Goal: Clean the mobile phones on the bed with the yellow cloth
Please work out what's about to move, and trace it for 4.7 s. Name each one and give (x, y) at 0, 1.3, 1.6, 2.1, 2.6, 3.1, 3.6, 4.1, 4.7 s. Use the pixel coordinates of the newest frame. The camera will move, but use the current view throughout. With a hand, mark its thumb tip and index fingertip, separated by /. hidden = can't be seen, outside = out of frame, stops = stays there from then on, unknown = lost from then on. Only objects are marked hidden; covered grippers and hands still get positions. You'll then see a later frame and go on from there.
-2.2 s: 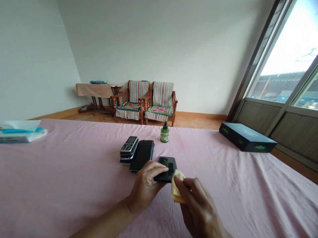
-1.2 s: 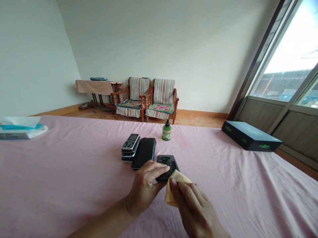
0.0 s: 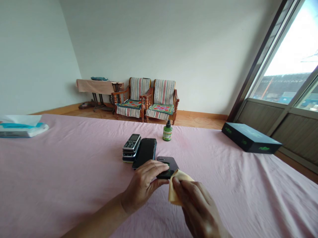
yellow cloth: (177, 186) (189, 176) (181, 184) (173, 181) (165, 158) (164, 157) (164, 157) (165, 160) (165, 169)
dark blue-backed smartphone: (167, 167) (170, 179) (169, 180) (167, 177) stops
left hand: (170, 183)/(171, 169) (165, 201)/(174, 191) (170, 208)/(172, 192) (171, 195)/(167, 205) (168, 194)/(165, 201) (168, 195)/(168, 196) (169, 207)/(170, 194) stops
right hand: (185, 200)/(174, 182) (195, 181)/(186, 173) (187, 188)/(176, 185) (178, 188)/(172, 192) (171, 164)/(166, 165) (170, 163)/(163, 161) (170, 163)/(162, 159) (170, 165)/(162, 162) (169, 172)/(165, 177)

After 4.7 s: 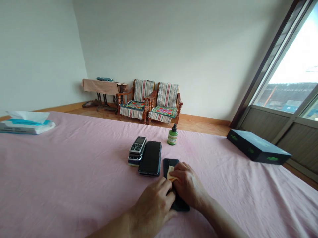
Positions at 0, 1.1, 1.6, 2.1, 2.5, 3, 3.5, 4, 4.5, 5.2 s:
yellow cloth: (171, 174) (174, 185) (171, 183) (170, 189) (181, 204) (181, 181) (171, 159) (169, 157) (168, 160) (169, 161)
left hand: (177, 216)/(178, 204) (173, 215)/(174, 193) (172, 212)/(173, 179) (173, 215)/(173, 189) (176, 224)/(175, 187) (174, 214)/(174, 183) (175, 215)/(174, 187) stops
right hand: (176, 178)/(171, 183) (178, 185)/(176, 192) (175, 184)/(170, 191) (174, 189)/(168, 197) (185, 206)/(176, 219) (183, 180)/(178, 184) (174, 161)/(170, 165) (173, 159)/(169, 162) (172, 161)/(165, 163) (173, 162)/(167, 165)

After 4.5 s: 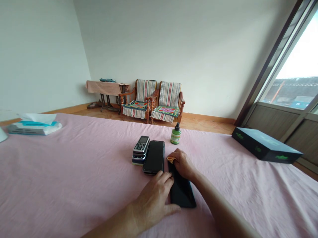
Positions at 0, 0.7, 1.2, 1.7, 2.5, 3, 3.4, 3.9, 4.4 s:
yellow cloth: (171, 159) (172, 160) (180, 177) (182, 164) (181, 167) (188, 197) (188, 175) (196, 171) (189, 179)
dark blue-backed smartphone: (180, 182) (180, 182) (180, 182) (180, 182) (180, 182) (180, 182) (183, 181) (182, 175) (173, 174)
left hand: (181, 213)/(178, 184) (181, 213)/(179, 184) (180, 213)/(180, 184) (179, 212)/(178, 183) (180, 212)/(179, 182) (179, 210)/(180, 184) (180, 208)/(184, 185) (180, 204)/(179, 169) (175, 189)/(166, 160)
right hand: (176, 160)/(169, 162) (177, 161)/(170, 164) (183, 177)/(177, 182) (185, 162)/(179, 166) (185, 169)/(177, 170) (192, 202)/(186, 208) (183, 178)/(182, 182) (192, 171)/(189, 172) (186, 176)/(182, 179)

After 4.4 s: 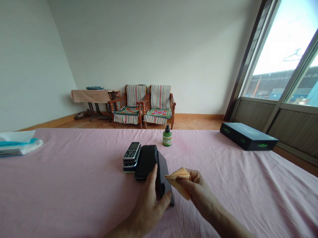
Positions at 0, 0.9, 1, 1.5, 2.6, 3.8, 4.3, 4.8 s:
yellow cloth: (180, 180) (197, 173) (206, 176) (235, 169) (218, 170) (209, 178) (209, 177) (195, 197)
dark blue-backed smartphone: (164, 177) (175, 179) (175, 179) (191, 176) (209, 162) stops
black smartphone: (146, 161) (146, 161) (146, 161) (146, 161) (146, 161) (174, 190) (177, 194) (184, 193)
left hand: (168, 192)/(158, 164) (170, 204)/(167, 175) (169, 202)/(167, 173) (190, 199)/(184, 171) (185, 184)/(188, 164) (181, 213)/(188, 199) (182, 231)/(180, 203) (187, 236)/(188, 214)
right hand: (176, 178)/(173, 181) (195, 168)/(192, 171) (203, 171)/(201, 174) (231, 163)/(227, 162) (212, 170)/(210, 175) (203, 176)/(204, 183) (204, 176)/(206, 184) (205, 197)/(190, 191)

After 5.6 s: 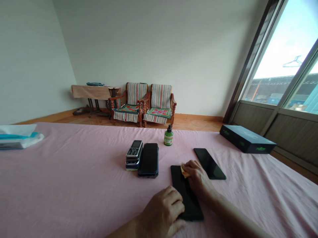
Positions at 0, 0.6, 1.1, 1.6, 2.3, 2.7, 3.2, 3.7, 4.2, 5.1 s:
yellow cloth: (185, 171) (180, 174) (177, 178) (176, 182) (172, 171) (186, 170) (193, 164) (174, 169) (173, 169) (173, 172)
right hand: (190, 174)/(180, 174) (186, 179)/(179, 180) (183, 179)/(176, 182) (178, 178)/(173, 184) (177, 170)/(170, 174) (192, 173)/(182, 170) (194, 166)/(185, 161) (180, 168)/(174, 172) (178, 168)/(171, 171) (179, 170)/(167, 171)

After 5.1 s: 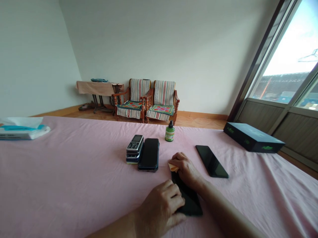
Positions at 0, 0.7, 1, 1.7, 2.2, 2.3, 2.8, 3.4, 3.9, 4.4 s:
yellow cloth: (173, 167) (174, 174) (174, 175) (194, 160) (195, 178) (197, 182) (198, 187) (196, 185) (176, 180) (178, 190)
black smartphone: (185, 188) (185, 188) (185, 188) (185, 188) (185, 188) (185, 188) (183, 178) stops
left hand: (187, 222)/(187, 209) (188, 223)/(185, 210) (188, 222)/(187, 208) (184, 219)/(182, 184) (184, 219)/(181, 184) (184, 219)/(181, 184) (184, 208)/(180, 180) (183, 209)/(181, 179) (178, 208)/(176, 164) (178, 208)/(180, 176)
right hand: (179, 165)/(167, 165) (177, 171)/(168, 175) (178, 172)/(168, 176) (194, 161)/(187, 159) (196, 177)/(195, 186) (196, 182)/(198, 191) (197, 188)/(198, 191) (203, 192)/(200, 194) (181, 181)/(175, 186) (184, 193)/(175, 198)

